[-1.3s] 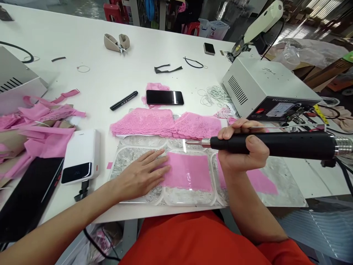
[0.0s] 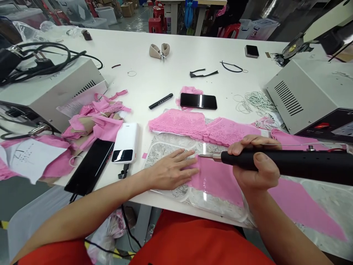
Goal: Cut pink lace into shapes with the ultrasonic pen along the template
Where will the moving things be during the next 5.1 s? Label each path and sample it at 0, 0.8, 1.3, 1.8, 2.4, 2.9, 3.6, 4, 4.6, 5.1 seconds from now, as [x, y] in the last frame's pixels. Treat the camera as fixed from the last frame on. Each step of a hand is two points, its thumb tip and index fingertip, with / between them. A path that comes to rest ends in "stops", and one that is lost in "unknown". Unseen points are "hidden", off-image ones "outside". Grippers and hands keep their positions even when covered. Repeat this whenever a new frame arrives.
black ultrasonic pen: [290, 163] [289, 164] [272, 167] [265, 171] [254, 173] [241, 179] [236, 179] [323, 170] [314, 169] [351, 177]
left hand: [192, 179]/[198, 171] [186, 179]/[193, 171] [175, 189]/[183, 183] [173, 196]/[181, 187] [172, 197]/[181, 187] [171, 202]/[178, 190] [171, 201]/[179, 189] [174, 193]/[184, 182] [180, 191]/[190, 176] [179, 188]/[191, 175]
right hand: [254, 154]/[254, 146] [256, 155]/[256, 149] [245, 160]/[245, 153] [243, 163]/[244, 156] [232, 166]/[233, 161] [220, 172]/[220, 164] [212, 171]/[214, 167] [285, 159]/[286, 153] [268, 157]/[270, 152] [294, 162]/[295, 157]

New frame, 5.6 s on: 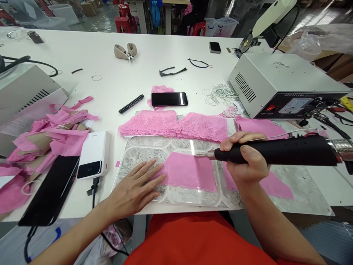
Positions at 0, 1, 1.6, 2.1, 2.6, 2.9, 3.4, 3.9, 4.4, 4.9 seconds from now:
black ultrasonic pen: [277, 152] [308, 156] [307, 162] [316, 171] [310, 169] [306, 167] [307, 167] [306, 183] [321, 185] [346, 159]
left hand: [156, 190]/[166, 175] [155, 189]/[168, 174] [156, 190]/[165, 175] [156, 191]/[166, 176] [156, 191]/[167, 175] [156, 190]/[167, 175] [156, 190]/[167, 176] [157, 192]/[168, 176] [156, 190]/[167, 176] [217, 201]/[224, 185]
right hand: [239, 147]/[241, 145] [273, 151]/[271, 144] [286, 159]/[283, 149] [287, 166]/[283, 159] [283, 165]/[281, 157] [281, 164]/[277, 157] [280, 164]/[279, 157] [290, 179]/[286, 170] [293, 181]/[287, 172] [304, 152]/[303, 145]

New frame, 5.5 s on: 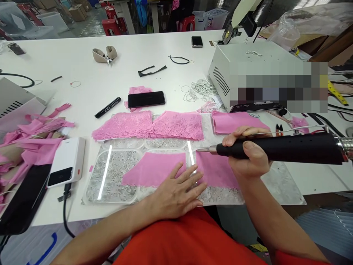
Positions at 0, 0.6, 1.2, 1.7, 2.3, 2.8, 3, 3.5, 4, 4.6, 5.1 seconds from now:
black ultrasonic pen: [279, 149] [287, 157] [289, 161] outside outside outside outside outside [349, 177] [328, 169] [312, 163]
left hand: [201, 204]/[206, 185] [199, 206]/[203, 190] [200, 210]/[205, 192] [227, 183]/[233, 172] [229, 185]/[236, 173] [230, 187]/[237, 174] [230, 188]/[237, 174] [230, 188]/[237, 174] [205, 181]/[210, 164] [200, 182]/[203, 164] [199, 187]/[202, 169]
right hand: [243, 144]/[245, 139] [259, 155]/[254, 147] [267, 158]/[266, 149] [346, 179]/[347, 166] [334, 172]/[339, 163] [324, 169]/[334, 159] [321, 169]/[331, 159] [318, 165]/[324, 161] [313, 167]/[320, 158] [301, 162]/[305, 155] [275, 152]/[278, 148]

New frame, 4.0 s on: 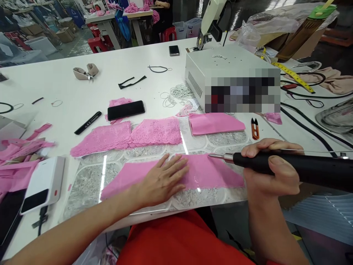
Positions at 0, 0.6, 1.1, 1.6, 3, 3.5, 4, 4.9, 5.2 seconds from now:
black ultrasonic pen: [295, 167] [281, 161] [265, 157] [252, 166] outside [330, 178] [341, 179] outside outside
left hand: [184, 186]/[189, 168] [179, 188]/[183, 169] [179, 193]/[182, 174] [174, 214]/[180, 192] [196, 185]/[202, 172] [195, 181]/[202, 167] [195, 180]/[201, 166] [191, 181]/[201, 167] [190, 182]/[201, 169]
right hand: [268, 161]/[272, 152] [257, 158]/[259, 151] [231, 151]/[234, 147] [227, 164]/[227, 156] [325, 182]/[324, 170] [296, 168]/[301, 159] [301, 164]/[302, 160] [327, 179]/[327, 171] outside/[351, 184]

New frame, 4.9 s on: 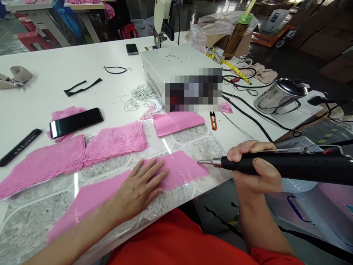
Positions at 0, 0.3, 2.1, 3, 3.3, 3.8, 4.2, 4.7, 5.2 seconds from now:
black ultrasonic pen: [287, 165] [295, 174] [214, 203] stops
pink lace panel with fabric lining: [176, 169] [176, 169] [124, 197] [108, 207] [107, 209] [46, 147] [54, 167] [44, 171] [44, 171]
left hand: [161, 188]/[169, 170] [160, 189]/[169, 172] [96, 210]/[106, 199] [57, 245]/[64, 245] [63, 248]/[68, 245] outside [1, 195]/[19, 191] [87, 160]/[91, 164] [79, 154]/[83, 158]
right hand: [254, 160]/[254, 153] [271, 169]/[269, 160] [198, 200]/[198, 187] [133, 221]/[127, 223] [129, 225]/[126, 225] [52, 131]/[67, 133] [88, 153]/[89, 154] [122, 153]/[121, 150] [123, 146]/[125, 146]

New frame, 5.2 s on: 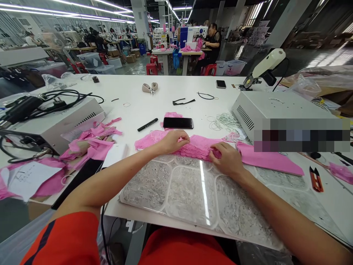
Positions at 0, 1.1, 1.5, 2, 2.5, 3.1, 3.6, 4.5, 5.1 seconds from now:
sheer pink lace piece: [197, 146] [198, 162] [191, 191] [198, 192] [199, 190] [188, 182] [199, 192] [198, 190] [195, 187]
sheer pink lace piece: hidden [222, 180] [234, 194] [237, 195] [251, 202] [269, 210] [269, 201] stops
left hand: [187, 141]/[187, 144] [176, 163]/[174, 168] [163, 191]/[162, 195] [187, 191]/[192, 194] [194, 195]/[197, 195] [245, 222]/[244, 219] [200, 192]/[197, 193] [194, 216]/[196, 205] [190, 209]/[191, 208]
right hand: [211, 150]/[210, 150] [229, 173]/[220, 166] [252, 200]/[239, 190] [264, 210]/[257, 203] [269, 196]/[267, 200] [305, 210]/[306, 211] [268, 218]/[265, 214] [231, 215]/[225, 218] [201, 205]/[201, 210]

